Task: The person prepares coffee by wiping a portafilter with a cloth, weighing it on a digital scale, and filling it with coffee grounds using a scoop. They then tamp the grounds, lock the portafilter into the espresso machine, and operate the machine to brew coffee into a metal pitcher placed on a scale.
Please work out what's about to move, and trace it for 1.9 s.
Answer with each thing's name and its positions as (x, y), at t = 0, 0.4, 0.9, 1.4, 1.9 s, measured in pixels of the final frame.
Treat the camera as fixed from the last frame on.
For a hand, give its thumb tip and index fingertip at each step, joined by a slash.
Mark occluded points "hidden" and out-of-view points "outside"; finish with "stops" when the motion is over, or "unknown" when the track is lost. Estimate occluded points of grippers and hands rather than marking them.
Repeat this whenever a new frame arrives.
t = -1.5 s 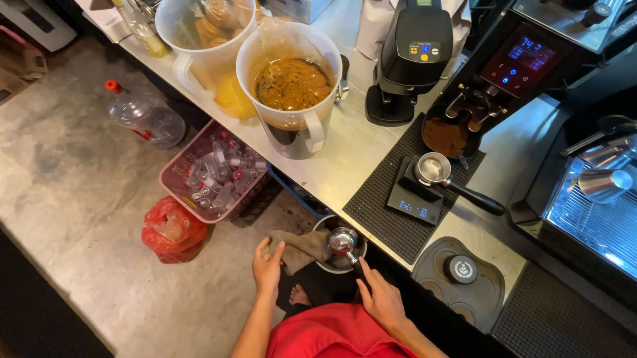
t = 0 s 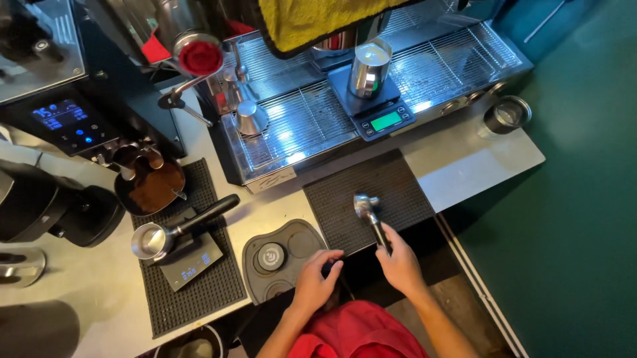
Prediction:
spouted steel portafilter with black handle: (371, 217) (351, 199) stops
left hand: (340, 262)/(343, 256) (336, 261)/(339, 254) (276, 277)/(283, 288) (152, 307)/(159, 305) (149, 297)/(135, 288)
right hand: (381, 248)/(381, 223) (360, 226)/(362, 201) (300, 237)/(297, 225) (175, 211)/(181, 205) (168, 193)/(184, 195)

